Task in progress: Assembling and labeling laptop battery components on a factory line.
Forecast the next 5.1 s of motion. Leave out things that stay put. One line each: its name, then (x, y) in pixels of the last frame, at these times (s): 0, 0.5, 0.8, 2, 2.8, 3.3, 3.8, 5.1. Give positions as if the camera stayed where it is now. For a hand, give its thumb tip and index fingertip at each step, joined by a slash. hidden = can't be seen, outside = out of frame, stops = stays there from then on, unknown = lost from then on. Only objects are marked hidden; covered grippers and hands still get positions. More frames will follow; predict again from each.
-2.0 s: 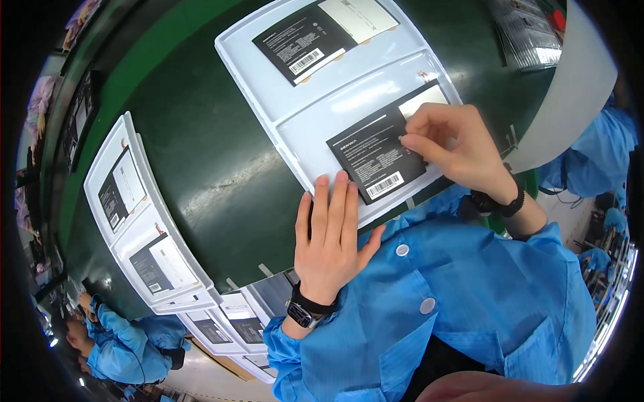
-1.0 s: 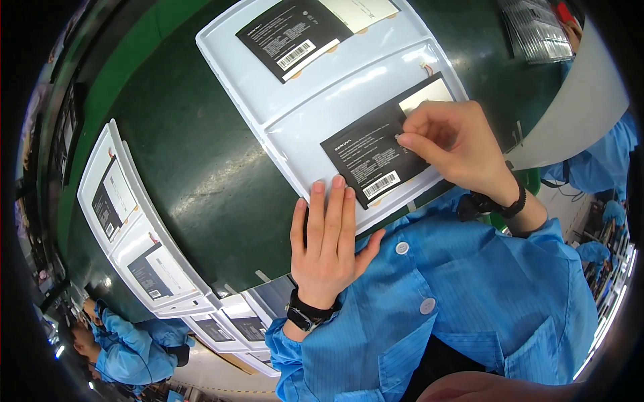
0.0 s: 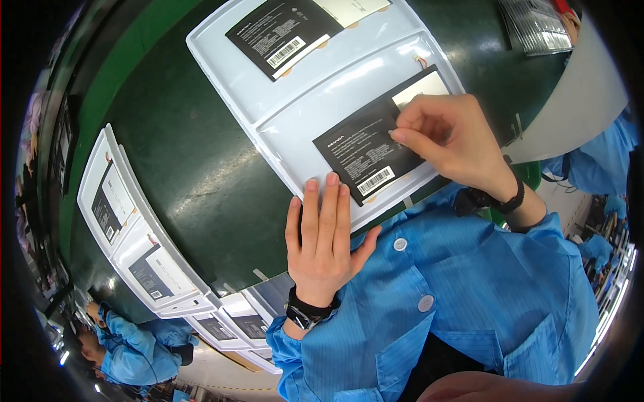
white plastic tray: (324, 86) (324, 86) (324, 86) (324, 86) (230, 151) (128, 234) (125, 238) (136, 250)
black and silver laptop battery: (306, 25) (306, 25) (306, 25) (306, 25) (199, 76) (105, 183) (116, 167) (349, 141)
black and silver laptop battery: (380, 136) (380, 136) (380, 136) (380, 136) (287, 210) (151, 273) stops
right hand: (398, 135)/(407, 135) (395, 134)/(404, 135) (402, 102)/(423, 112) (465, 118)/(478, 70) (386, 190)/(365, 141) (242, 300)/(188, 283) (233, 284)/(186, 265) (469, 112)/(455, 110)

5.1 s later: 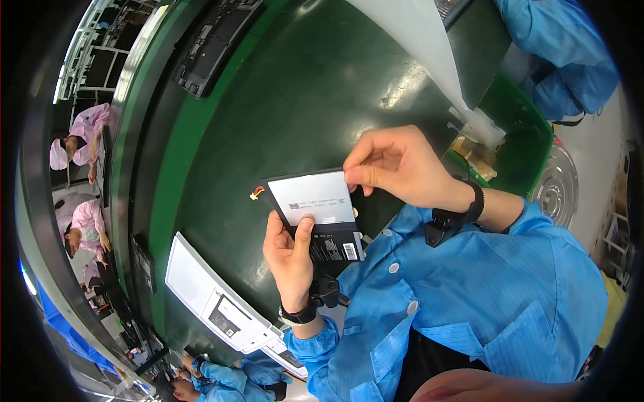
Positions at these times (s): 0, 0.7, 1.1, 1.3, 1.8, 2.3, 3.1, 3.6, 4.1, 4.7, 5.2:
black and silver laptop battery: (314, 214) (311, 210) (290, 241) (281, 248) (288, 256) (274, 276) (281, 281) (224, 249) (244, 67) (157, 53) (168, 50)
tan adhesive backing strips: hidden hidden (307, 184) (293, 254) (306, 237) (314, 254) (468, 155) hidden hidden hidden hidden
left hand: (308, 217)/(302, 206) (306, 212)/(281, 194) (260, 260)/(273, 192) (248, 268)/(250, 209) (245, 294)/(252, 212) (244, 308)/(236, 239) (243, 325)/(251, 236) (245, 255)/(171, 233) (200, 128)/(150, 97) (199, 81)/(195, 81) (181, 107)/(175, 104)
right hand: (348, 177)/(344, 177) (347, 204)/(339, 196) (335, 168)/(332, 166) (336, 235)/(327, 235) (323, 218)/(324, 217) (347, 276)/(341, 271) (475, 171)/(484, 175) (190, 234)/(175, 225) (263, 1)/outside (191, 7)/(189, 10) (176, 2)/(177, 4)

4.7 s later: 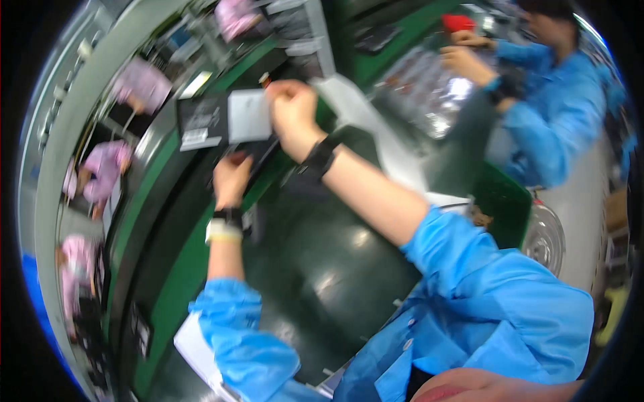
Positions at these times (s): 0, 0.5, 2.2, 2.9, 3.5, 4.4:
black and silver laptop battery: (225, 119) (214, 121) (216, 172) (215, 184) (218, 184) (225, 197)
left hand: (250, 158)/(243, 157) (228, 177)/(220, 173) (228, 217)/(197, 181) (229, 231)/(202, 194) (231, 231)/(204, 193) (252, 197)/(223, 176)
right hand: (269, 89)/(267, 90) (249, 77)/(248, 79) (240, 136)/(239, 133) (254, 165)/(235, 145) (266, 175)/(236, 146) (252, 193)/(227, 172)

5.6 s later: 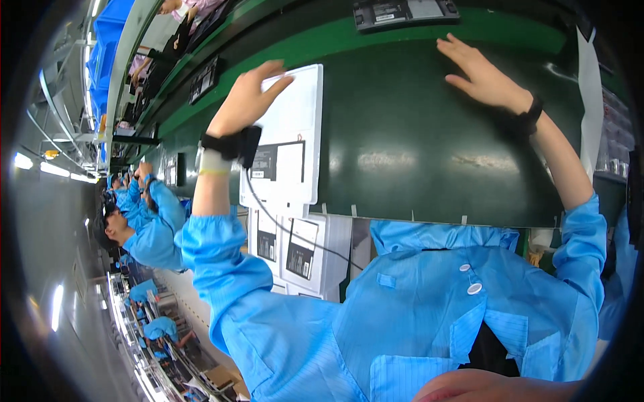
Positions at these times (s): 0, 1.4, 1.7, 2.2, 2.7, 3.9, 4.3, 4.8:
black and silver laptop battery: (277, 162) (429, 109) (468, 106) (471, 102) (473, 97) (450, 97) (475, 115) (475, 119)
tan adhesive backing strips: hidden hidden hidden (507, 73) hidden (496, 117) (526, 152) (564, 258)
left hand: (294, 81)/(281, 66) (391, 116)/(381, 104) (457, 113)/(447, 105) (460, 101)/(466, 100) (486, 126)/(455, 76) (435, 81)/(464, 74) (466, 104)/(486, 87) (453, 90)/(497, 91)
right hand: (453, 77)/(439, 44) (478, 93)/(472, 92) (505, 86)/(499, 83) (509, 92)/(505, 86) (495, 112)/(492, 109) (504, 142)/(505, 133) (509, 168)/(513, 166) (561, 275)/(563, 272)

